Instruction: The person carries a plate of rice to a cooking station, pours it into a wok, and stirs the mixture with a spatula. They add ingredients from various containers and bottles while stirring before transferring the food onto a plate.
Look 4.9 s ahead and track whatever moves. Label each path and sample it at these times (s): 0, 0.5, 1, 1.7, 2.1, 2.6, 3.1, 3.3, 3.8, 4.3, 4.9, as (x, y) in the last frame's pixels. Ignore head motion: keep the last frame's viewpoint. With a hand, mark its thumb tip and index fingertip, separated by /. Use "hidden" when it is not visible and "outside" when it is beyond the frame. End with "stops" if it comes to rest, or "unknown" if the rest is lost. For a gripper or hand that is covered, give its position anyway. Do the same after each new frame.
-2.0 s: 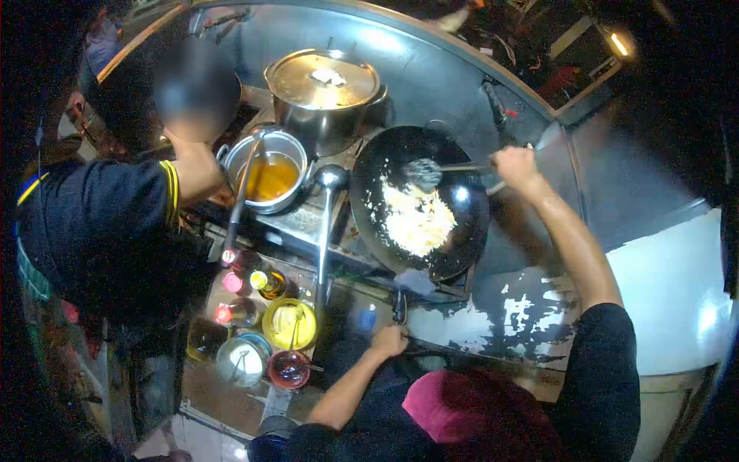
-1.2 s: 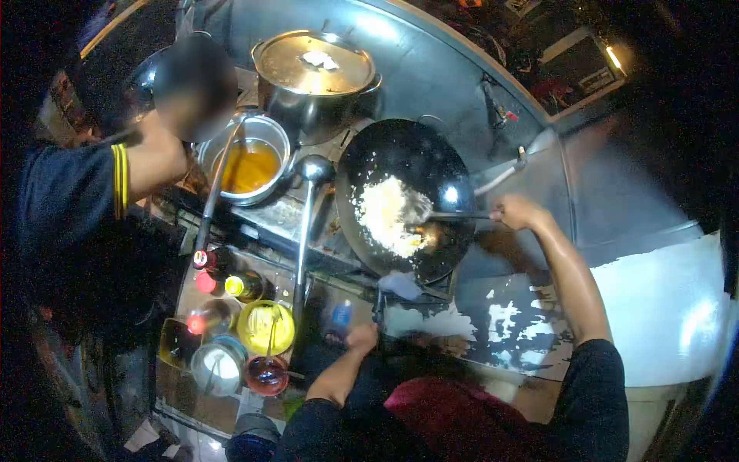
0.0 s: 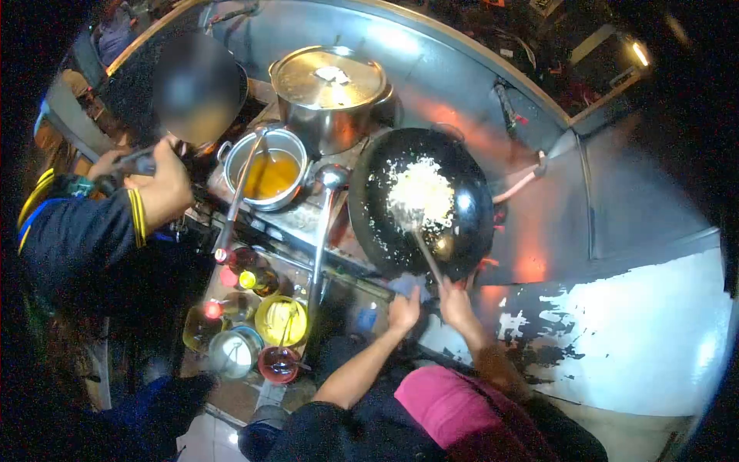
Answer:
long metal spatula: (426, 251) (455, 229) (448, 210) (426, 245) (442, 254) (438, 223) (451, 303) (468, 304) (503, 276) (517, 203) (452, 149)
black wok with rice and egg: (420, 207) (421, 198) (424, 197) (425, 196) (425, 198) (426, 199) (425, 215) (430, 220) (424, 214) (419, 216) (417, 212)
small blue-grey cloth: (406, 285) (387, 269) (394, 271) (398, 273) (399, 273) (400, 274) (405, 289) (415, 296) (406, 291) (383, 277) (378, 273)
left hand: (418, 288)/(408, 304) (395, 269)/(383, 284) (402, 270)/(396, 293) (409, 272)/(404, 292) (410, 273)/(404, 298) (411, 274)/(405, 295) (420, 295)/(414, 310) (427, 296)/(426, 304) (420, 288)/(421, 308) (395, 280)/(388, 298) (388, 275)/(375, 292)
right hand: (447, 282)/(450, 274) (464, 262)/(467, 252) (456, 240)/(457, 239) (439, 281)/(443, 281) (450, 274)/(452, 276) (451, 246)/(450, 259) (463, 353)/(448, 345) (470, 360)/(459, 351) (536, 297)/(536, 296) (534, 202)/(535, 203) (494, 153)/(493, 143)

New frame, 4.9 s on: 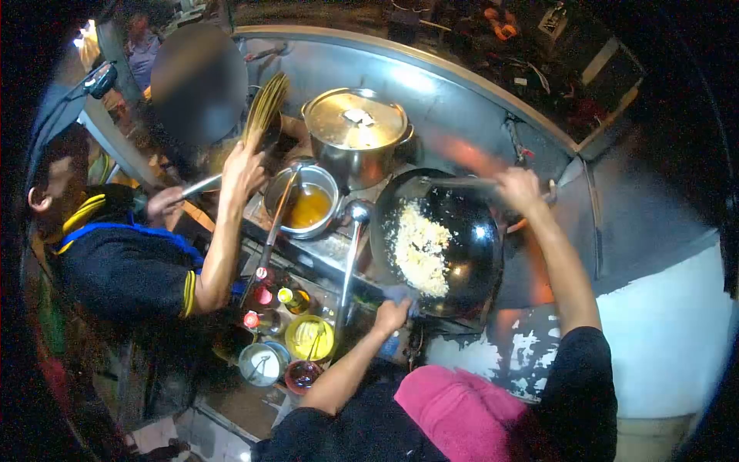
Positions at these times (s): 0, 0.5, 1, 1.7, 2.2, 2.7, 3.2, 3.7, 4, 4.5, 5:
long metal spatula: (465, 185) (454, 208) (477, 218) (512, 254) (490, 281) (486, 276) (474, 258) (476, 253) (472, 251) (477, 269) (486, 264)
small blue-grey cloth: (401, 297) (405, 298) (411, 303) (418, 304) stops
left hand: (409, 298)/(398, 313) (416, 300)/(409, 319) (423, 303)/(415, 328) (429, 301)/(426, 325) stops
right hand: (501, 187)/(501, 178) (488, 195)/(494, 188) (510, 201)/(514, 199) (535, 237)/(536, 232) (524, 267)/(517, 270) (520, 269)/(519, 265) (492, 266)/(493, 265) (493, 267)/(494, 267) (484, 267)/(483, 267) (493, 292)/(491, 282) (495, 290)/(495, 283)

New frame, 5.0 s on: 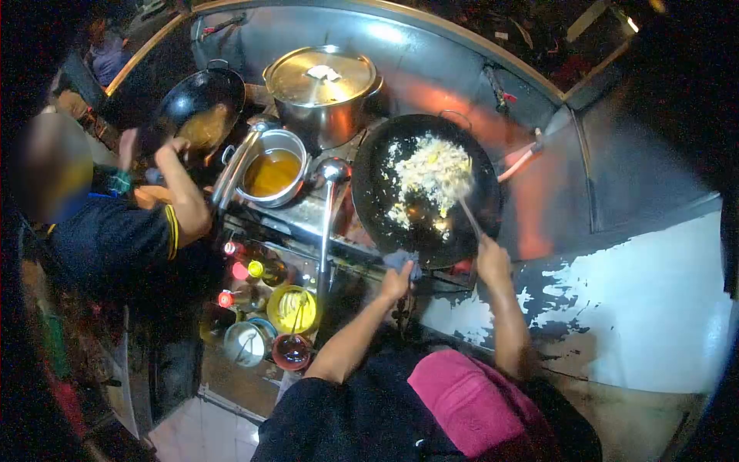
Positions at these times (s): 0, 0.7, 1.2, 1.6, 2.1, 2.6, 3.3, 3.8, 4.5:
long metal spatula: (470, 217) (435, 222) (434, 210) (431, 213) (441, 198) (446, 276) (454, 257) (467, 222) (514, 177)
small blue-grey cloth: (401, 262) (392, 254) (393, 255) (393, 255) (392, 255) (398, 262) (405, 268) (404, 265) (385, 257)
left hand: (413, 261)/(410, 281) (405, 255)/(401, 274) (404, 254)/(400, 278) (404, 254)/(401, 276) (404, 257)/(400, 277) (407, 259)/(404, 281) (413, 262)/(413, 283) (411, 265)/(407, 280) (395, 256)/(388, 275)
right hand: (482, 245)/(482, 237) (448, 252)/(448, 243) (446, 230)/(448, 225) (442, 239)/(443, 228) (449, 226)/(451, 214) (450, 317)/(444, 321) (482, 294)/(481, 300) (500, 211)/(505, 206) (536, 156)/(539, 161)

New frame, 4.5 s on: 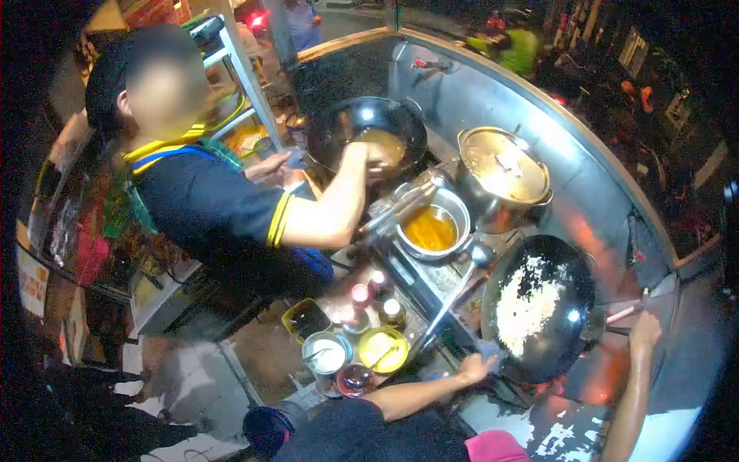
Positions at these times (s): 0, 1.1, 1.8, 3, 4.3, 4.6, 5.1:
long metal spatula: (615, 330) (572, 279) (611, 251) (580, 340) (559, 371) (561, 329) (566, 337)
left hand: (499, 355)/(481, 366) (496, 349)/(476, 364) (494, 351)/(473, 366) (502, 363)/(487, 379) (469, 400)/(461, 396) (463, 401)/(453, 397) (460, 392)/(456, 391)
right hand: (639, 319)/(639, 324) (609, 289)/(616, 282) (634, 263)/(640, 258) (615, 317)/(613, 313) (573, 391)/(573, 389) (560, 354)/(564, 350) (564, 362)/(566, 358)

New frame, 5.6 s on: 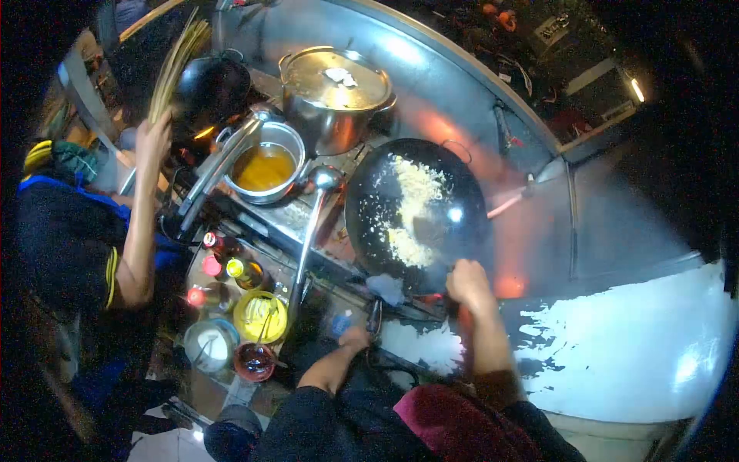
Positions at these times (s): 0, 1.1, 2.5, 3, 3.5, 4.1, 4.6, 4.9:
long metal spatula: (443, 254) (461, 244) (436, 251) (438, 233) (435, 228) (424, 296) stops
left hand: (364, 334)/(363, 333) (342, 359)/(335, 352) (374, 324)/(366, 321) (395, 298)/(382, 307) (393, 289)/(378, 302) (402, 294)/(390, 311) (326, 403)/(315, 389) (300, 418)/(297, 410)
right hand: (455, 275)/(458, 271) (491, 246)/(490, 238) (457, 277)/(455, 273) (462, 261)/(458, 258) (452, 256)/(456, 250) (429, 352)/(423, 352) (419, 354)/(410, 355) (372, 394)/(375, 392)

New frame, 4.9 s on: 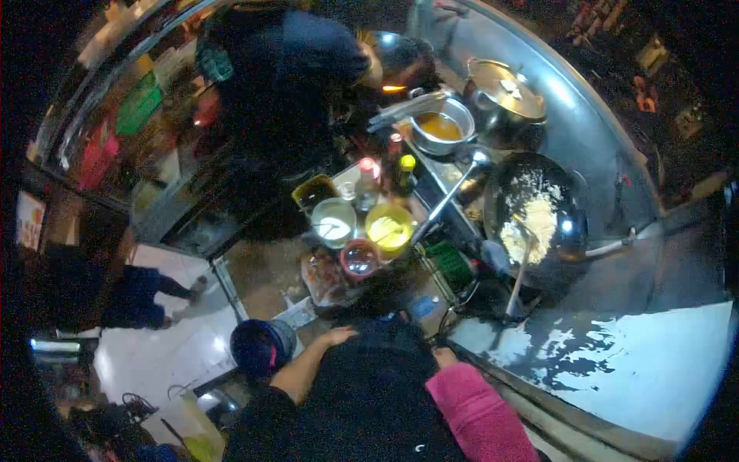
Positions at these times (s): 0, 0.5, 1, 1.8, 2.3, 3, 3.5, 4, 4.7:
long metal spatula: (521, 271) (522, 272) (525, 313) (474, 255) (458, 360) (389, 442) (373, 438) (366, 443) (361, 431)
left hand: (356, 337)/(356, 332) (342, 334)/(340, 329) (436, 330)/(434, 322) (441, 300)/(436, 295) (388, 352)/(393, 349) (363, 424)/(367, 420) (350, 420)/(359, 412) (346, 422)/(352, 417) (344, 409)/(347, 402)
right hand: (432, 349)/(434, 350) (514, 295)/(530, 288) (510, 342)/(521, 335) (436, 378)/(429, 370) outside outside outside outside outside

